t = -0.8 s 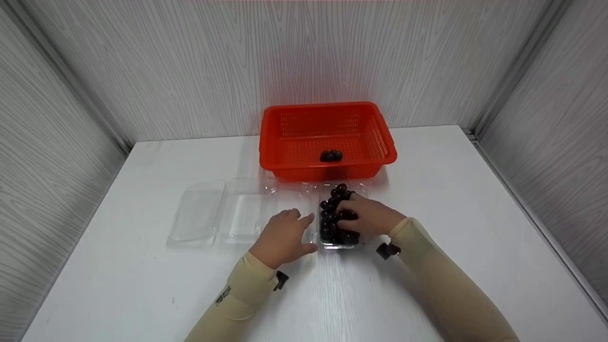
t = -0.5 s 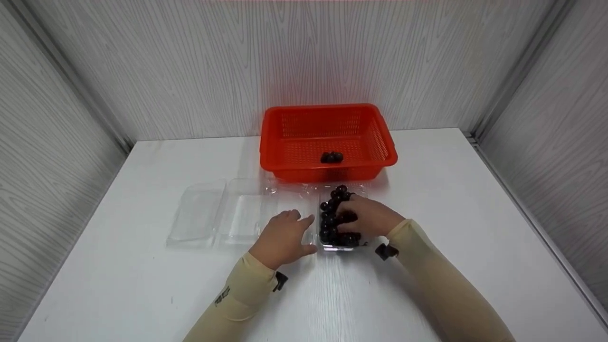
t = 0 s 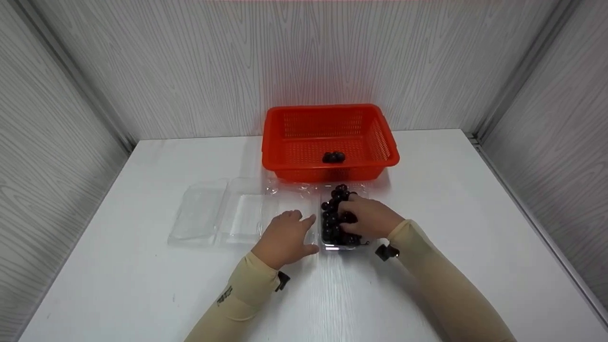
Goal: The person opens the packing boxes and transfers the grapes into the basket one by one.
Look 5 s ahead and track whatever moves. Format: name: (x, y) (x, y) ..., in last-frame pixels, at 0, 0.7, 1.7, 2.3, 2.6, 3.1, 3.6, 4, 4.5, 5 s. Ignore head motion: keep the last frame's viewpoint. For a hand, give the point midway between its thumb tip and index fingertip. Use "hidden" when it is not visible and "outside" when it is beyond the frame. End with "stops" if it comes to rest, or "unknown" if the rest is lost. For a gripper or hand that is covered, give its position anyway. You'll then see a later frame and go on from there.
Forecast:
large bunch of dark grapes: (339, 218) (342, 214) (343, 204) (340, 189) (341, 185) (346, 177) (354, 168) (359, 163) (361, 162) (364, 157)
right hand: (337, 219) (344, 213) (347, 200) (346, 190) (348, 187) (353, 180) (359, 171) (363, 166) (366, 165) (369, 159)

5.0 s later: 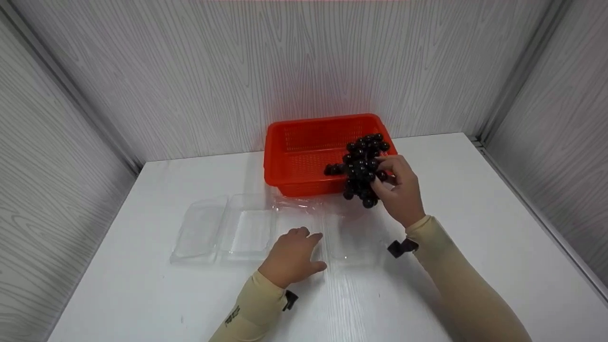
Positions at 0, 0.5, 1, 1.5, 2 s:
large bunch of dark grapes: (364, 168) (367, 152) (356, 151) (347, 153) (327, 159)
right hand: (370, 169) (371, 148) (362, 141) (353, 142) (348, 151)

